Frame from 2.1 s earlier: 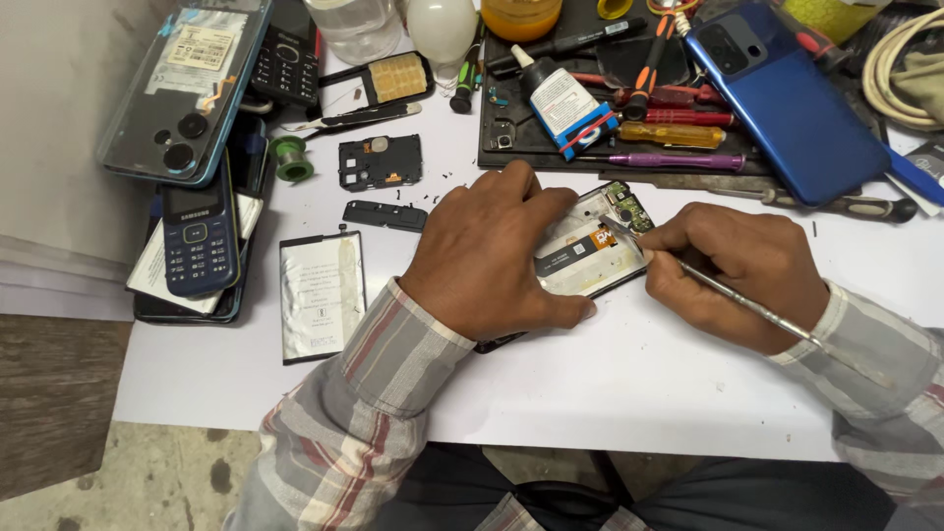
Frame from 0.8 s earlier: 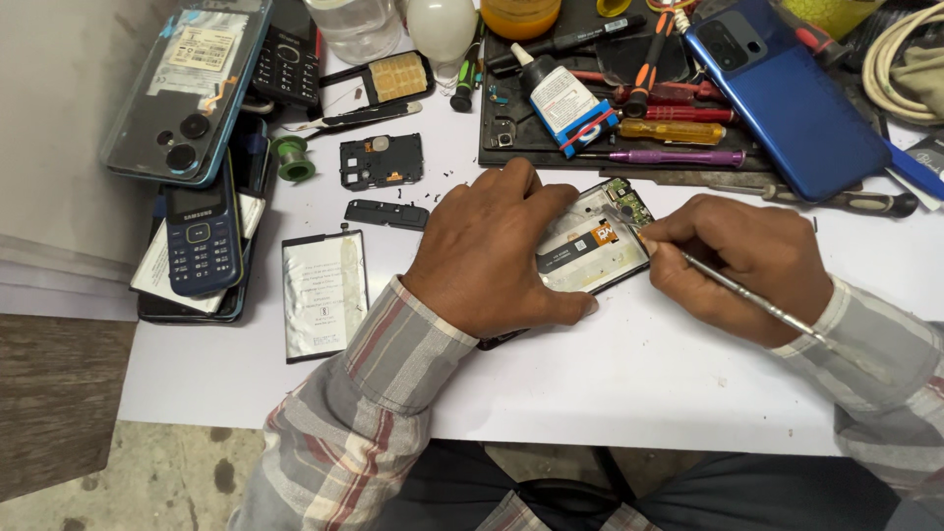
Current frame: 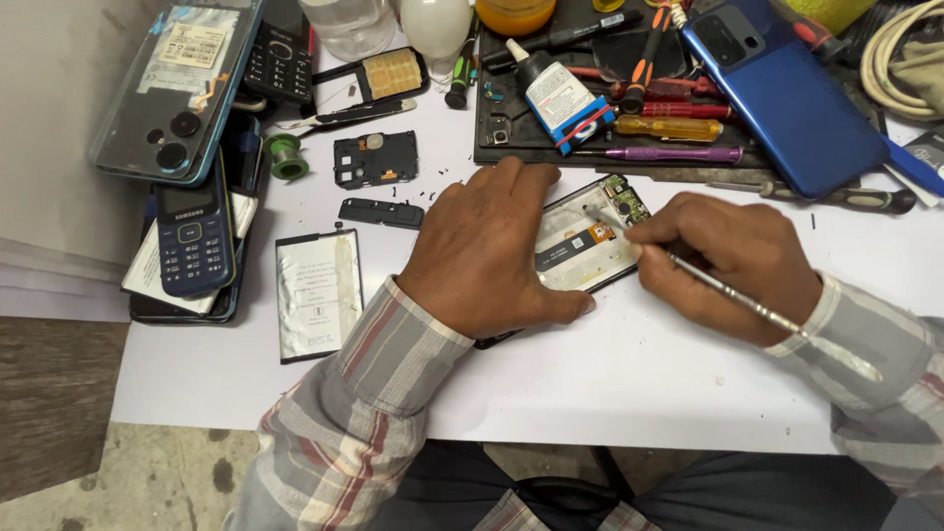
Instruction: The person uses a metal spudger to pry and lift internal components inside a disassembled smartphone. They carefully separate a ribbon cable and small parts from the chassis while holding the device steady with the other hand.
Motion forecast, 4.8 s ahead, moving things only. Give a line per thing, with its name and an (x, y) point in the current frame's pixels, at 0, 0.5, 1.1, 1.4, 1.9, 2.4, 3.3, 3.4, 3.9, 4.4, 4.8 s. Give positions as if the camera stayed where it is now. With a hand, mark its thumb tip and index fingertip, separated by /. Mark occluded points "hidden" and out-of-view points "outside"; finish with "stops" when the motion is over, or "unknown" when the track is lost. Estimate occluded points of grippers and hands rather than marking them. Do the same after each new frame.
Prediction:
metal spudger: (726, 289) (767, 236) (784, 190) (765, 197) (756, 191) (761, 190) stops
left hand: (580, 307)/(547, 182) (577, 288)/(539, 155) (543, 231)/(524, 181) (558, 268)/(533, 199) (558, 268)/(534, 205) stops
right hand: (641, 260)/(644, 238) (703, 190)/(701, 165) (728, 183)/(699, 212) (687, 213)/(672, 236) (677, 208)/(667, 229) (683, 203)/(675, 233) (685, 200)/(677, 231) stops

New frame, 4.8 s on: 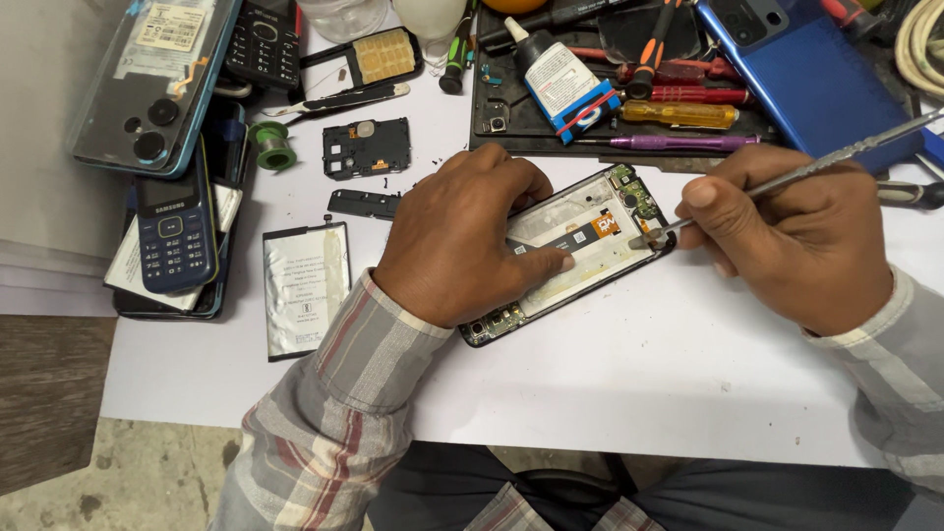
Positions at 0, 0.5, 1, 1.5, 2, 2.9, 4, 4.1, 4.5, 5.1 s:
metal spudger: (785, 180) (799, 171) (788, 186) (750, 289) (734, 293) (735, 292) (821, 250) (821, 253) (839, 254) (830, 241)
disassembled smartphone chassis: (558, 254) (559, 254) (585, 264) (603, 255) stops
left hand: (561, 262)/(537, 202) (577, 270)/(545, 181) (532, 328)/(553, 187) (530, 302)/(556, 169) stops
right hand: (696, 190)/(693, 223) (723, 164)/(706, 197) (729, 197)/(711, 189) (663, 301)/(650, 286) (647, 310)/(631, 291) (641, 307)/(627, 289) (763, 268)/(741, 274) (767, 268)/(748, 277) (780, 272)/(769, 282) (776, 234)/(744, 235)

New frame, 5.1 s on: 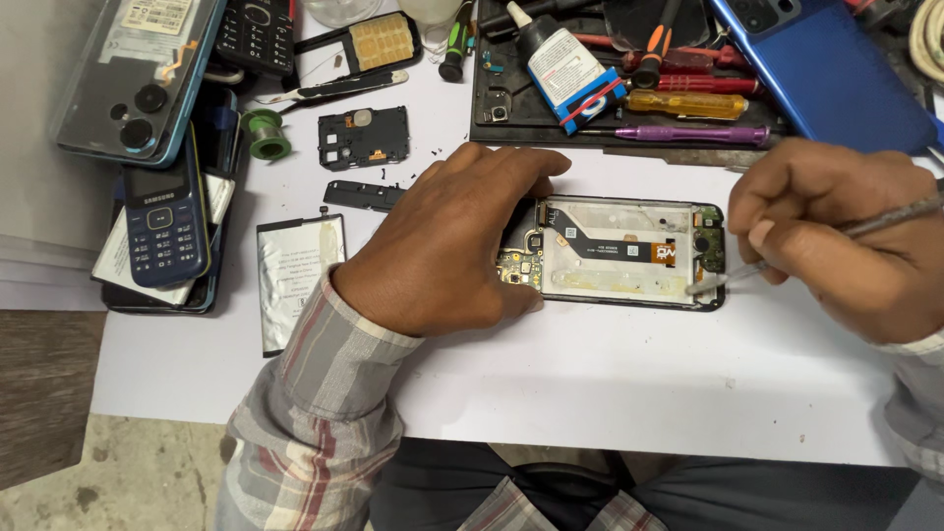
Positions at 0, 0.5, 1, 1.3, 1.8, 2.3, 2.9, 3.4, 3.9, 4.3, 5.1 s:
metal spudger: (836, 236) (839, 241) (832, 260) (822, 221) (799, 153) (797, 150) (807, 153) (805, 150) (794, 151) (788, 149) (800, 152)
right hand: (782, 229)/(748, 229) (787, 238)/(767, 236) (728, 266)/(718, 263) (727, 243)/(712, 237) (716, 248)/(713, 255) (710, 237)/(710, 249) (713, 240)/(709, 248) (704, 233)/(711, 248) (708, 247)/(707, 259) (706, 243)/(708, 254) (714, 228)/(711, 241)

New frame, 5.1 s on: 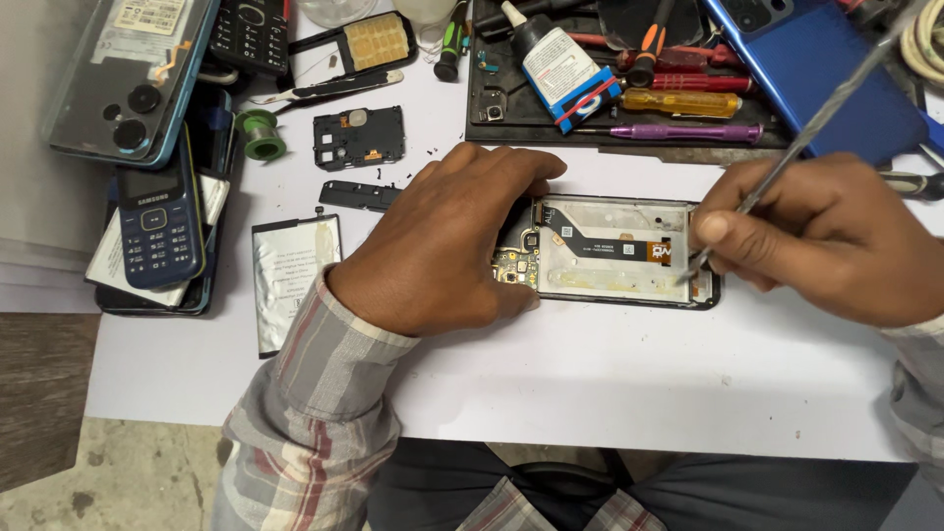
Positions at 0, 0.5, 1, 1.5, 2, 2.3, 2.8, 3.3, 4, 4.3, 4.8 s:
metal spudger: (794, 150) (793, 147) (791, 145) (796, 148) (796, 148) (802, 152) (811, 160) (792, 195) (849, 111) (771, 156) (717, 170)
left hand: (528, 299)/(549, 166) (529, 295)/(551, 165) (525, 294)/(552, 163) (525, 294)/(552, 163) (525, 293)/(551, 164) (526, 292)/(552, 161) (566, 265)/(566, 171) (622, 254)/(609, 240) (514, 109)/(484, 143) (492, 98)/(460, 150) (465, 108)/(477, 96)
right hand: (709, 226)/(706, 239) (709, 227)/(711, 242) (704, 231)/(704, 243) (701, 233)/(700, 246) (699, 242)/(694, 253) (704, 230)/(706, 242) (758, 169)/(731, 188) (715, 216)/(681, 215) (791, 120)/(781, 147) (714, 164)/(712, 136) (700, 196)/(694, 168)

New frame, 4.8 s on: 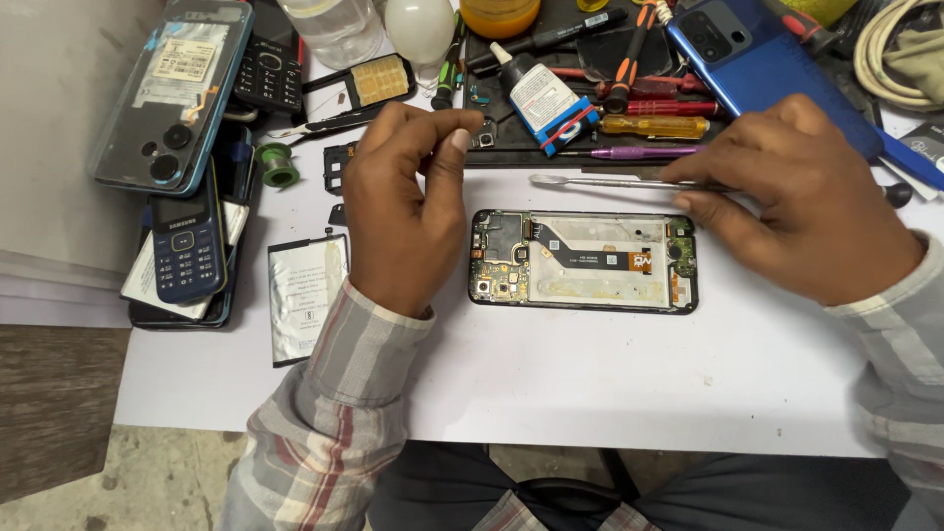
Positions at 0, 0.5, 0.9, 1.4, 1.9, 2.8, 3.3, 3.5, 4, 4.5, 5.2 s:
left hand: (459, 136)/(470, 125) (477, 134)/(485, 149) (485, 149)/(463, 183) (470, 134)/(471, 156) (455, 118)/(432, 200) (435, 102)/(441, 113) (404, 106)/(423, 162) (434, 117)/(441, 139) (446, 121)/(419, 175) (400, 103)/(407, 147) (416, 110)/(409, 169)
right hand: (683, 210)/(675, 185) (702, 211)/(699, 185) (703, 212)/(696, 188) (711, 176)/(712, 156) (683, 205)/(692, 171) (681, 207)/(695, 175) (695, 172)/(711, 168) (701, 165)/(714, 162) stops

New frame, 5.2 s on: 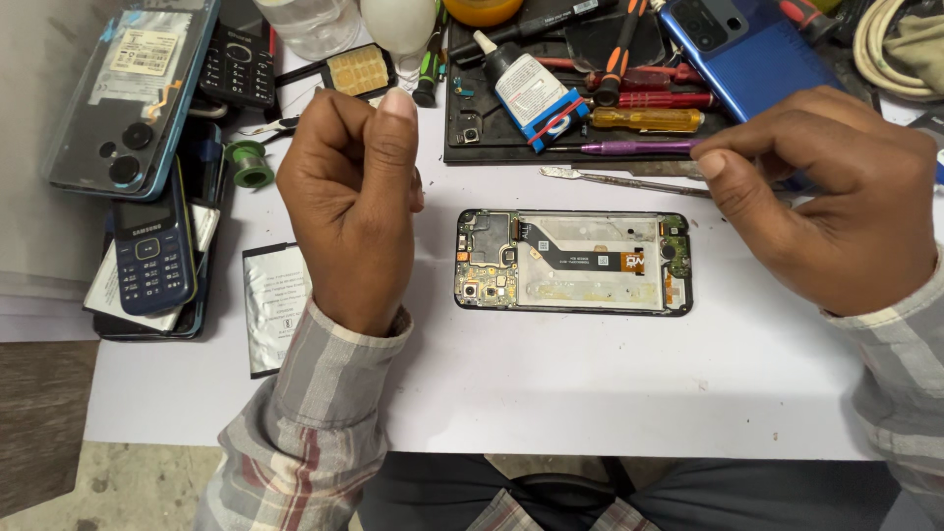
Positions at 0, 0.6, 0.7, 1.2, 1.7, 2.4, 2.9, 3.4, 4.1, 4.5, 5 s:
left hand: (395, 104)/(390, 168) (409, 107)/(391, 150) (406, 105)/(388, 148) (414, 105)/(391, 154) (409, 107)/(388, 152) (416, 108)/(391, 146) (417, 107)/(392, 153) unknown
right hand: (699, 159)/(714, 156) (698, 164)/(713, 156) (695, 166)/(710, 159) (703, 153)/(716, 150) (703, 154)/(717, 152) (703, 154)/(715, 153) (704, 155)/(718, 153) (701, 155)/(717, 153) (703, 152)/(725, 151) (701, 155)/(727, 158) (708, 157)/(730, 170)

